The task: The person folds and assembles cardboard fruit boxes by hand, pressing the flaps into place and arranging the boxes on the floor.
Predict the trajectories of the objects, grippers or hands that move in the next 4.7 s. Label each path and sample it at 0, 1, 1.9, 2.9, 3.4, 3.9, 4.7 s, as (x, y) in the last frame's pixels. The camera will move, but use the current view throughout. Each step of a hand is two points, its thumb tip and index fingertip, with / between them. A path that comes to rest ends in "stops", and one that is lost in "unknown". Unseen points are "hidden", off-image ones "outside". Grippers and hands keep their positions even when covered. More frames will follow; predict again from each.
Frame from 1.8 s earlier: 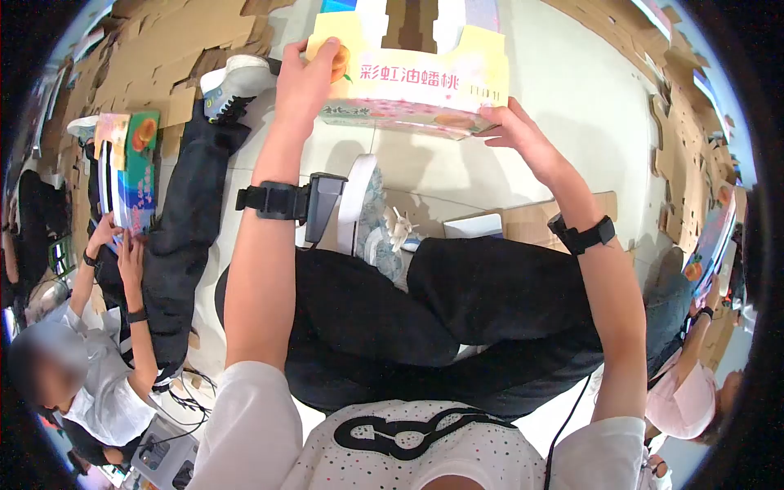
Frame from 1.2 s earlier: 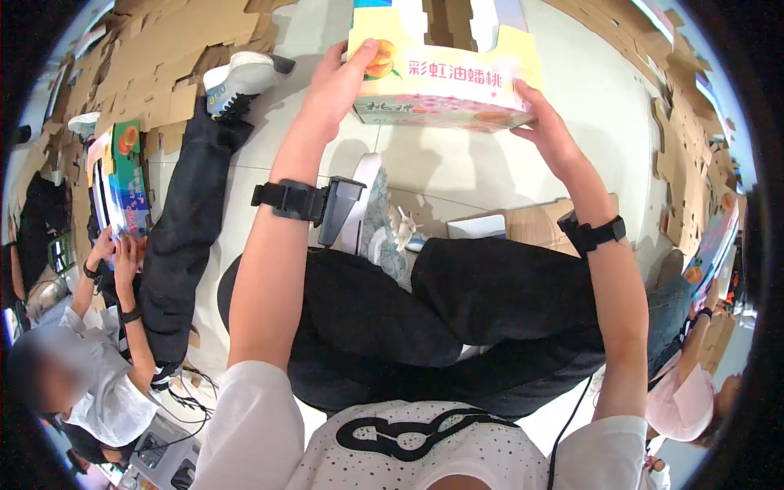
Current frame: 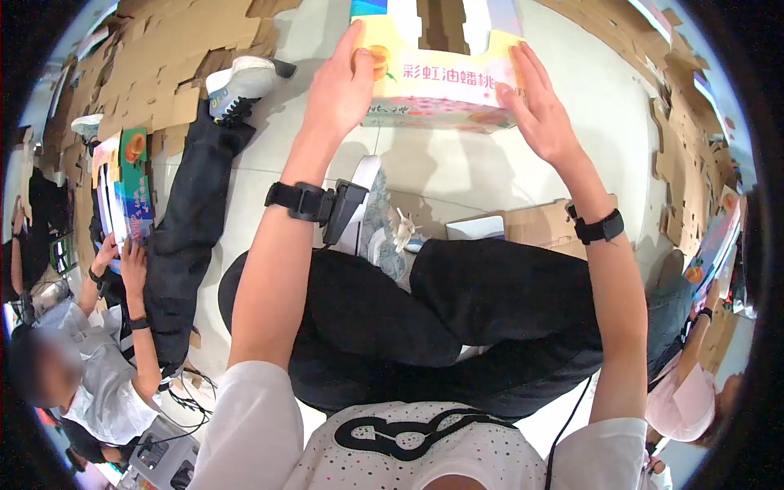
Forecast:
yellow and blue cardboard peach box: (439, 61) (449, 41) (440, 55) (444, 56) (429, 58) (439, 60) (441, 63)
left hand: (363, 53)/(356, 29) (350, 29)/(349, 27) (359, 40)/(356, 49) (338, 35)/(339, 55) (361, 47)/(346, 48) (363, 43)/(357, 43) (370, 47)/(357, 51)
right hand: (504, 89)/(520, 51) (538, 71)/(509, 74) (516, 73)/(508, 73) (537, 75)/(513, 77) (507, 90)/(494, 93) (511, 85)/(509, 81) (515, 75)/(491, 84)

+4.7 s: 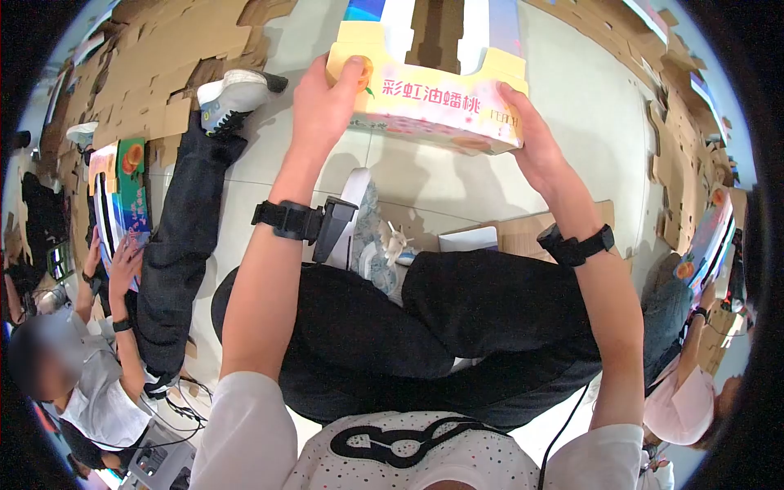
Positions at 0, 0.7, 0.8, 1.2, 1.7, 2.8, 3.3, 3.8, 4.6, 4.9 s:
yellow and blue cardboard peach box: (431, 73) (426, 76) (427, 75) (427, 71) (427, 72) (427, 71) (428, 72) (455, 72) (579, 121) (574, 119)
left hand: (357, 59)/(346, 62) (355, 63)/(339, 38) (355, 61)/(340, 38) (355, 60)/(337, 36) (354, 59)/(338, 40) (355, 60)/(344, 44) (356, 61)/(346, 43) (368, 62)/(352, 43) (390, 98)/(380, 86) (387, 106)/(380, 95)
right hand: (507, 85)/(483, 93) (493, 94)/(516, 64) (493, 97)/(515, 63) (493, 97)/(517, 64) (494, 98)/(522, 64) (491, 98)/(491, 77) (493, 99)/(498, 71) (475, 138)/(471, 76) (523, 137)/(541, 100) (513, 161)/(526, 101)

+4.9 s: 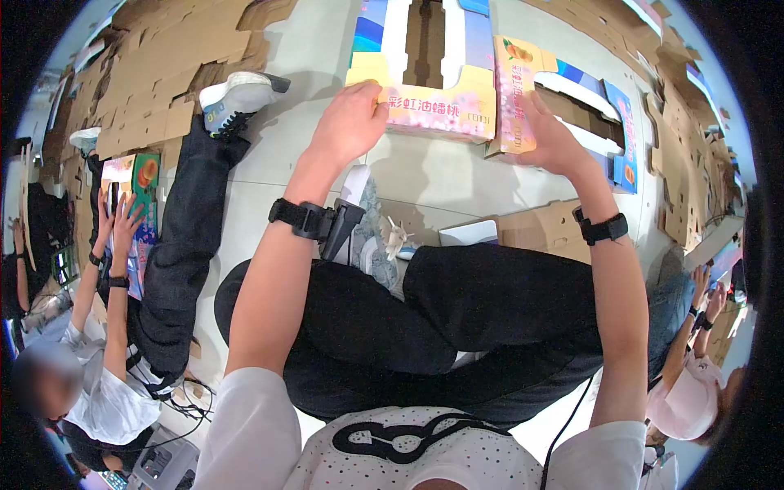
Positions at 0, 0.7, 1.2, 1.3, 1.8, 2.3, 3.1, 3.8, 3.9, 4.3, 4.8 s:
yellow and blue cardboard peach box: (568, 110) (557, 107) (557, 105) (557, 105) (555, 104) (554, 80) (442, 60) (408, 61) stops
yellow and blue cardboard peach box: (424, 69) (411, 68) (410, 65) (411, 64) (408, 64) (406, 65) (401, 126) stops
left hand: (384, 103)/(377, 94) (378, 110)/(366, 85) (377, 115)/(360, 84) (377, 115)/(360, 84) unknown
right hand: (509, 154)/(520, 95) (492, 136)/(501, 89) (496, 143)/(494, 91) (498, 145)/(494, 91) (519, 153)/(526, 99) (546, 134)/(551, 88) (514, 77)/(504, 83) (476, 94)/(481, 80) (481, 88)/(483, 76) (482, 89)/(509, 57) (354, 209)/(350, 203)

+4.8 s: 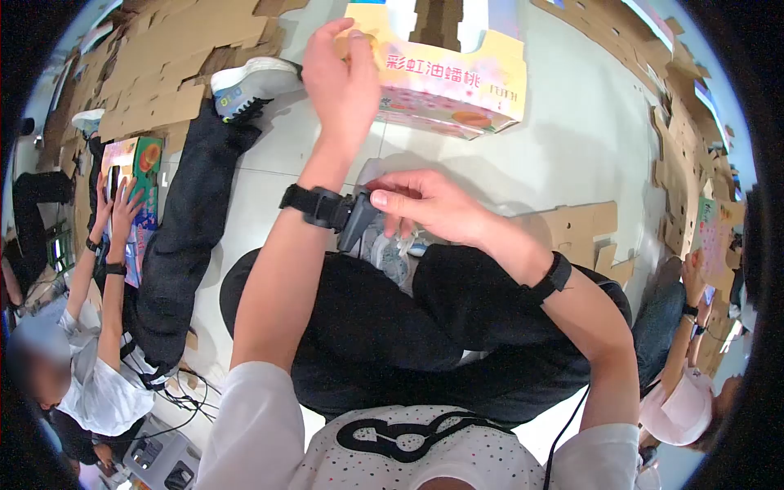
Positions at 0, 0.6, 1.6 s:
left hand: (354, 34)/(345, 26) (341, 37)/(329, 28) (358, 44)/(341, 41)
right hand: (374, 201)/(366, 196) (355, 200)/(350, 184) (503, 70)/(507, 70)

